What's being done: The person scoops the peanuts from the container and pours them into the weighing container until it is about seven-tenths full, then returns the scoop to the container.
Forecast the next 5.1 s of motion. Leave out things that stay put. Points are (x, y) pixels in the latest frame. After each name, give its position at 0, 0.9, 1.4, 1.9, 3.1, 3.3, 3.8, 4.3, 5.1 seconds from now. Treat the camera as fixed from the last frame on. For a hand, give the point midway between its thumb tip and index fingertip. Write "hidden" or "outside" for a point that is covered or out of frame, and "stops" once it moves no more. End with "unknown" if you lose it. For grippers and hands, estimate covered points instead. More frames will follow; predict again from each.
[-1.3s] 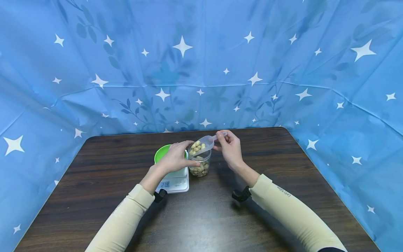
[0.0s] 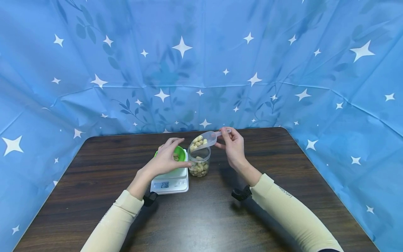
translucent plastic scoop: (207, 139) (197, 138) (194, 139) (190, 140) (203, 135) (205, 135) (205, 141) (203, 146) (201, 151)
scoopful of peanuts: (198, 142) (189, 141) (185, 143) (179, 150) (173, 155) (173, 155) hidden hidden hidden
left hand: (191, 151) (170, 155) (169, 158) (169, 158) (175, 153) (179, 151) (191, 151) (198, 151) (199, 152)
right hand: (224, 129) (213, 127) (207, 128) (201, 129) (218, 123) (219, 123) (213, 128) (204, 136) (197, 146)

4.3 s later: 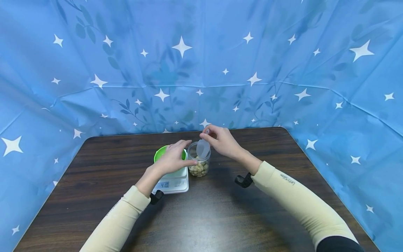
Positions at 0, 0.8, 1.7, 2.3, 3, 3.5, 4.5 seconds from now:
translucent plastic scoop: (203, 146) (201, 151) (198, 153) (195, 152) (199, 145) (201, 145) (205, 144)
right hand: (204, 136) (197, 145) (195, 143) (195, 140) (206, 132) (210, 132) (219, 133)

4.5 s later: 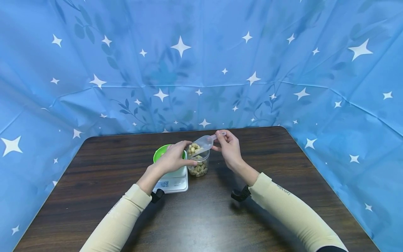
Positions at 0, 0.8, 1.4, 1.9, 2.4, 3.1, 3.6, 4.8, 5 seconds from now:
translucent plastic scoop: (204, 143) (207, 143) (209, 142) (209, 141) (202, 138) (195, 139) (190, 140) (203, 137) (202, 141)
scoopful of peanuts: (195, 149) (195, 148) (198, 147) (198, 144) (191, 143) (183, 145) (176, 152) (172, 156) (172, 156)
left hand: (198, 153) (199, 154) (198, 153) (196, 151) (179, 151) (169, 157) stops
right hand: (219, 133) (223, 133) (226, 133) (226, 132) (220, 128) (209, 128) (202, 129) (217, 125) (214, 128)

